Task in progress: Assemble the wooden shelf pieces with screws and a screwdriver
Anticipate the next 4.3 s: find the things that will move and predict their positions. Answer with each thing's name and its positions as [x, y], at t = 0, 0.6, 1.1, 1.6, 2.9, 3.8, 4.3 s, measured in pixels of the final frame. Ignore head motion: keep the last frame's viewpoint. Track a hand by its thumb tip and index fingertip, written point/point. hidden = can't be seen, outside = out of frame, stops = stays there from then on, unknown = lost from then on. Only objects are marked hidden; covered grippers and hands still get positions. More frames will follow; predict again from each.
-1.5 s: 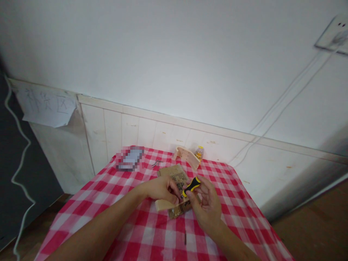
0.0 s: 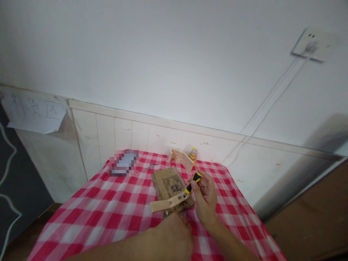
yellow and black screwdriver: [192, 183] [195, 176] [195, 176] [195, 176] [195, 175] [194, 175] [192, 175]
left hand: [187, 244]/[183, 243] [179, 190]/[181, 196] [181, 187]/[178, 192] [182, 186]/[179, 188] [182, 181]/[181, 187] [178, 182]/[175, 188] [181, 181]/[178, 186]
right hand: [194, 180]/[196, 171] [197, 172]/[202, 167] [196, 172]/[203, 168] [196, 171]/[203, 167] [198, 169]/[202, 167] [198, 170]/[203, 167] [194, 172]/[202, 170]

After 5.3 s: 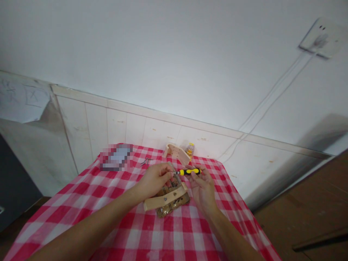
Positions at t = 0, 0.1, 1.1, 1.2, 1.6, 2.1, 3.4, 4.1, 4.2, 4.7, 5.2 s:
yellow and black screwdriver: [189, 172] [188, 172] [184, 181] [185, 180] [185, 180] [184, 181] [175, 187] [186, 179] [187, 178] [184, 180] [182, 180]
left hand: [173, 174]/[173, 177] [172, 174]/[172, 177] [175, 183]/[177, 183] [174, 185]/[178, 186] [171, 188]/[177, 191] [172, 189]/[178, 191] [176, 188]/[175, 194] [172, 188]/[179, 190] [171, 188]/[179, 190] [169, 185]/[177, 188] [171, 186]/[177, 194]
right hand: [192, 171]/[197, 167] [192, 170]/[197, 167] [183, 181]/[188, 169] [183, 182]/[187, 169] [184, 182]/[186, 167] [183, 183]/[184, 168] [177, 189]/[177, 173] [185, 182]/[189, 168] [187, 179]/[190, 166] [184, 182]/[186, 166] [181, 183]/[183, 169]

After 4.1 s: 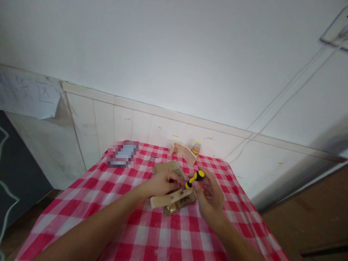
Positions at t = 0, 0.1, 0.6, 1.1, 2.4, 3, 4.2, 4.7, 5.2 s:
yellow and black screwdriver: [195, 178] [195, 178] [192, 179] [190, 180] [192, 181] [190, 180] [184, 184] stops
left hand: [179, 187]/[185, 189] [178, 187]/[185, 189] [175, 184]/[184, 187] [178, 184]/[183, 193] [176, 185]/[183, 192] [176, 186]/[183, 193] [177, 187]/[181, 193] [180, 188]/[176, 194] [180, 188]/[180, 194]
right hand: [194, 181]/[197, 167] [195, 179]/[198, 166] [192, 182]/[194, 166] [188, 182]/[191, 168] [195, 182]/[195, 171] [192, 182]/[195, 172] [185, 187]/[190, 175] [186, 189]/[184, 177] [185, 190]/[187, 177]

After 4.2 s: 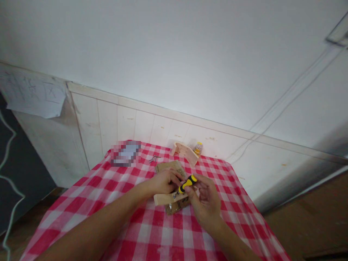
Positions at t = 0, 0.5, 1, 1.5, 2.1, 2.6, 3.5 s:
yellow and black screwdriver: [186, 184] [184, 188] [185, 186] [187, 185] [187, 185] [186, 185] [197, 177]
right hand: [188, 187]/[192, 175] [188, 189]/[186, 177] [187, 190]/[190, 177] [185, 187]/[189, 174] [184, 186]/[189, 174] [187, 187]/[189, 174] [195, 179]/[200, 166]

